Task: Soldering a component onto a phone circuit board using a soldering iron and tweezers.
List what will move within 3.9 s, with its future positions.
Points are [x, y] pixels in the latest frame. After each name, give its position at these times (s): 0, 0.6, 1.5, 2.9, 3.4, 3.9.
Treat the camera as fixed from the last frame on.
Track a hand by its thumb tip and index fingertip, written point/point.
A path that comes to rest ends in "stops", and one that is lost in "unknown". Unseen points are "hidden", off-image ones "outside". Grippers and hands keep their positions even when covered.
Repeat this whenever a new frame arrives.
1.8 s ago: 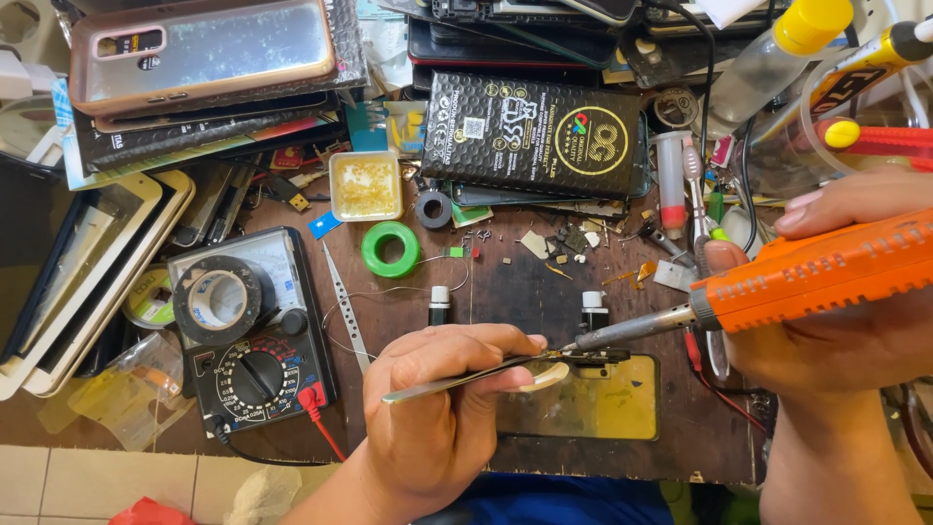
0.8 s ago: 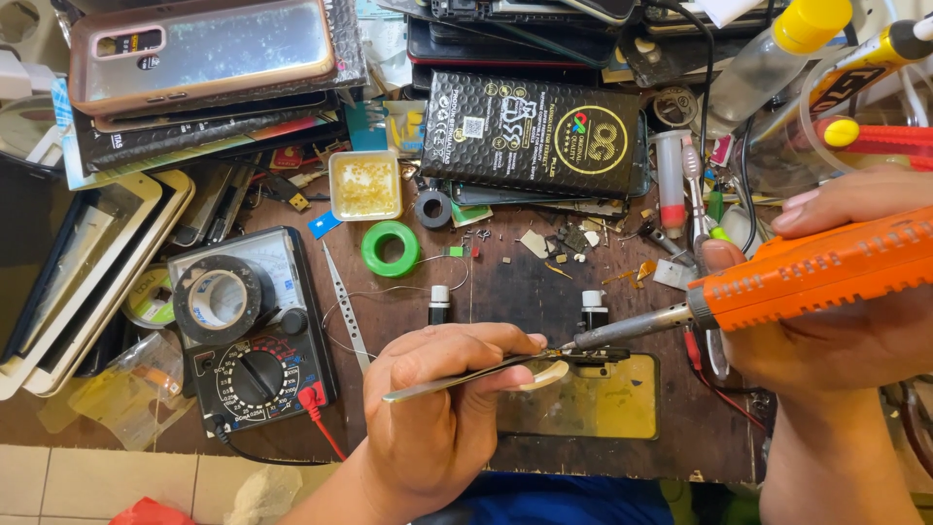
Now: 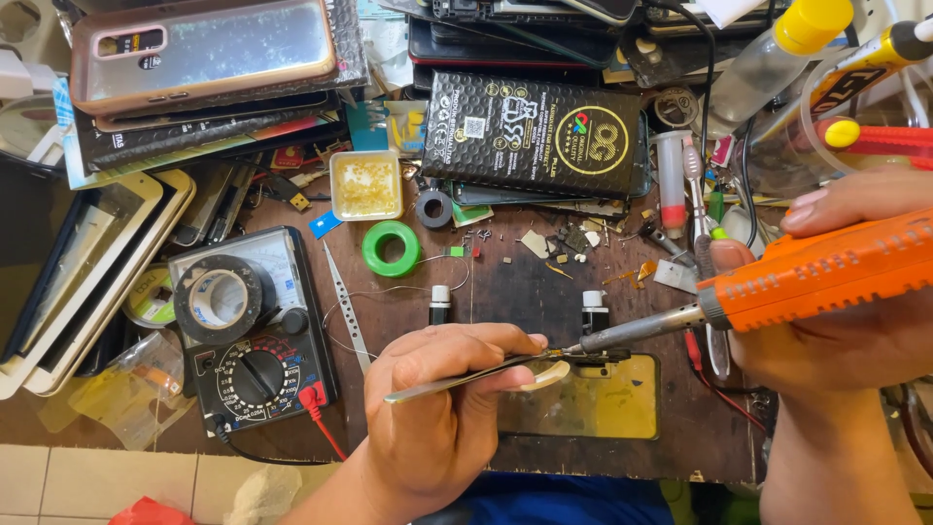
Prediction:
orange soldering iron: [780, 287] [797, 279] [807, 276] [838, 271] [832, 276] [857, 266]
long metal tweezers: [469, 375] [471, 377] [454, 385] [468, 381] [469, 380] [417, 430]
left hand: [518, 367]/[486, 356] [519, 365]/[487, 357] [497, 370]/[468, 369] [496, 366]/[477, 377] [499, 361]/[477, 375] [455, 419]/[430, 407]
right hand: [732, 235]/[806, 231] [751, 213]/[826, 219] [771, 213]/[844, 212] [773, 221]/outside [766, 228]/outside [799, 213]/[900, 222]

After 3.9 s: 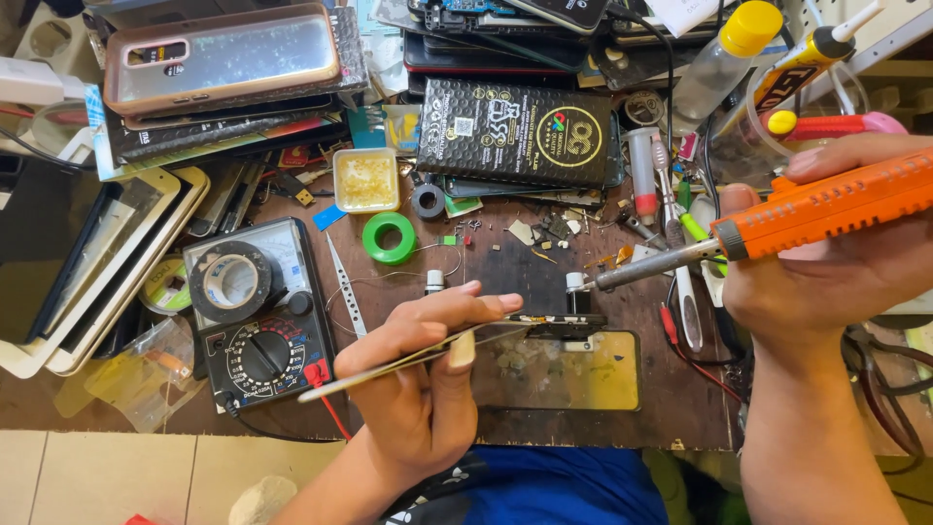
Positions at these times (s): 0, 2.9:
long metal tweezers: [415, 359] [298, 400]
left hand: [448, 352]/[426, 337] [334, 389]/[299, 365]
right hand: [738, 177]/[818, 179] [897, 387]/[926, 376]

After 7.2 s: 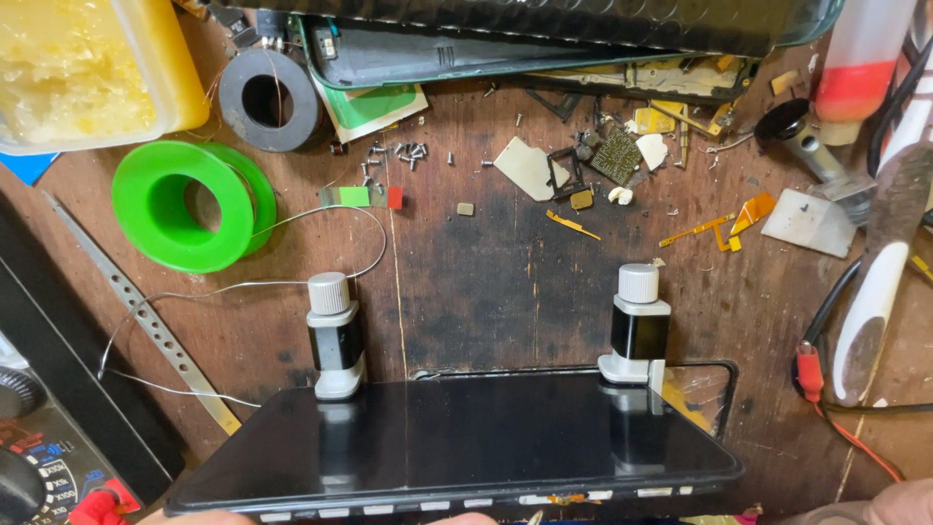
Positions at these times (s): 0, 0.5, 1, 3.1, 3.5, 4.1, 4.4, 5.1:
black and silver folding magnifier loupe: hidden hidden [895, 345] [772, 331] stops

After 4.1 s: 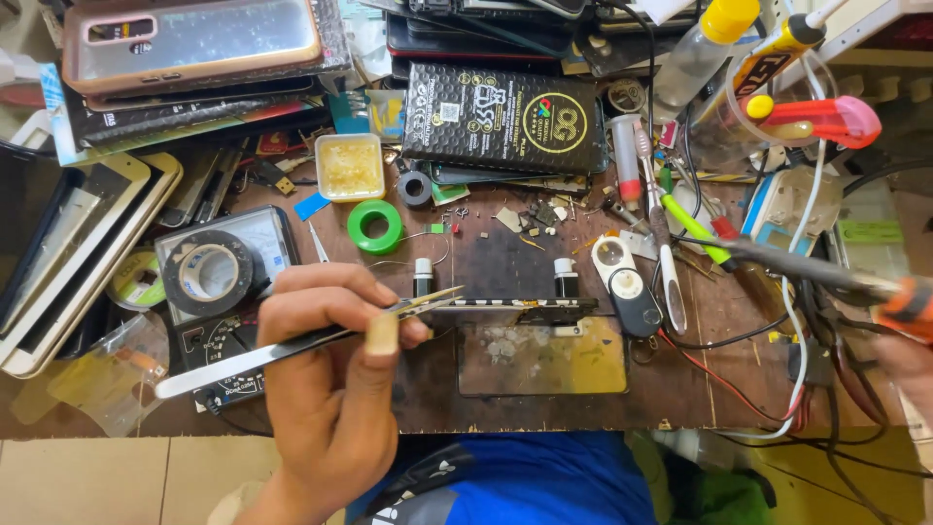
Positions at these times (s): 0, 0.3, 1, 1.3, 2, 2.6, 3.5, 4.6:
orange soldering iron: hidden [814, 234] [804, 167] [753, 147] [695, 164] [690, 175] stops
long metal tweezers: [313, 340] [370, 356] [416, 333] [422, 333] [432, 337] [436, 336] stops
left hand: [371, 333]/[364, 321] [423, 336]/[426, 322] [446, 314]/[450, 314] [467, 311]/[448, 328] [470, 317]/[437, 328] [470, 309]/[445, 329] [476, 308]/[452, 337] [478, 307]/[454, 339]

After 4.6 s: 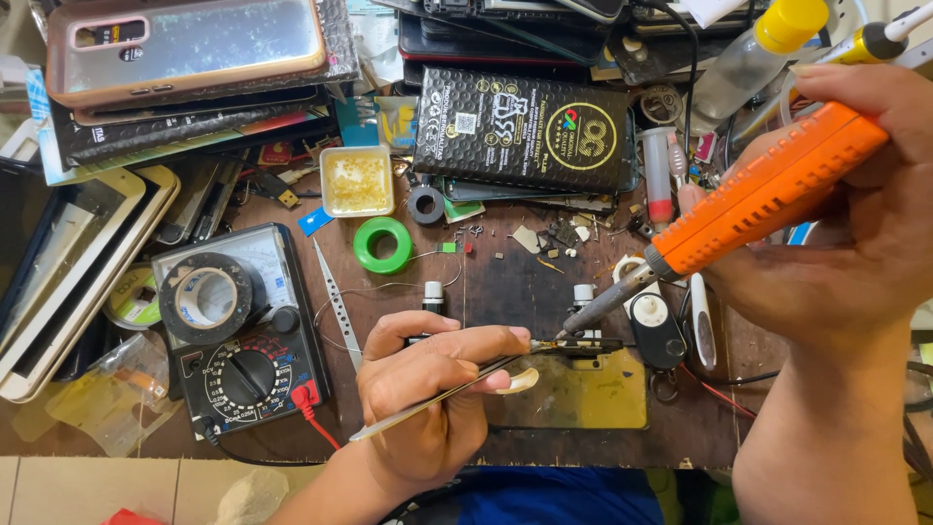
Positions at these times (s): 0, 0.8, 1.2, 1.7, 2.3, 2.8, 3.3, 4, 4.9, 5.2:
right hand: [669, 187]/[802, 87] [669, 183]/[802, 88] [666, 189]/[802, 89] [684, 182]/[816, 86] [687, 182]/[816, 87] [686, 182]/[820, 86] [686, 182]/[816, 87] [688, 186]/[827, 85] stops

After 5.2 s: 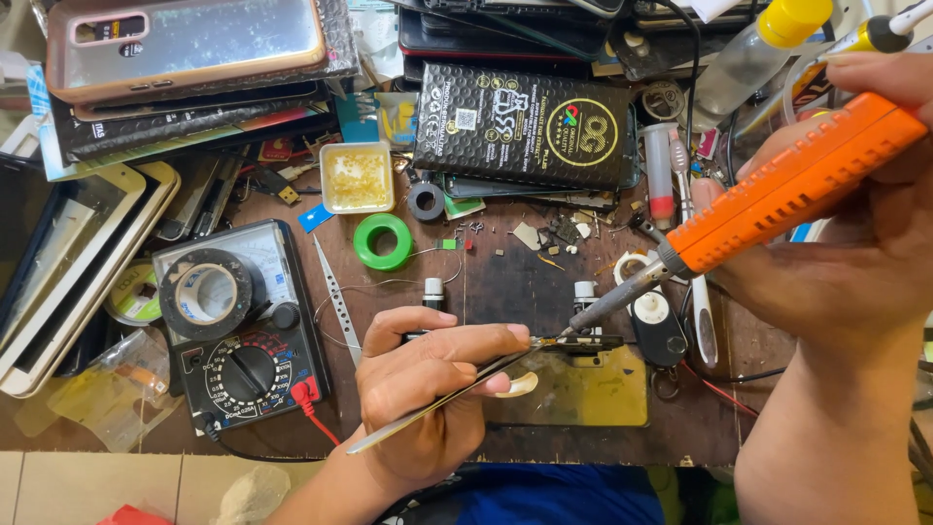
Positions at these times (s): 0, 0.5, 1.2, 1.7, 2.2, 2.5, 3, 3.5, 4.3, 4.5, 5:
orange soldering iron: [748, 206] [756, 206] [751, 206] [748, 206] [740, 210] [731, 213] stops
left hand: [495, 365]/[454, 390] [500, 379]/[469, 403] [500, 374]/[464, 400] [500, 366]/[462, 396] [497, 364]/[459, 387] [497, 365]/[460, 385] [497, 365]/[460, 386] [502, 363]/[462, 388] [499, 366]/[472, 394] stops
right hand: [691, 184]/[832, 83] [700, 180]/[848, 78] [684, 188]/[844, 74] [689, 177]/[842, 69] [673, 184]/[826, 80] [668, 193]/[817, 86] [665, 189]/[817, 87] [665, 189]/[817, 87] [676, 187]/[824, 90] [683, 183]/[828, 89] [682, 182]/[824, 90]

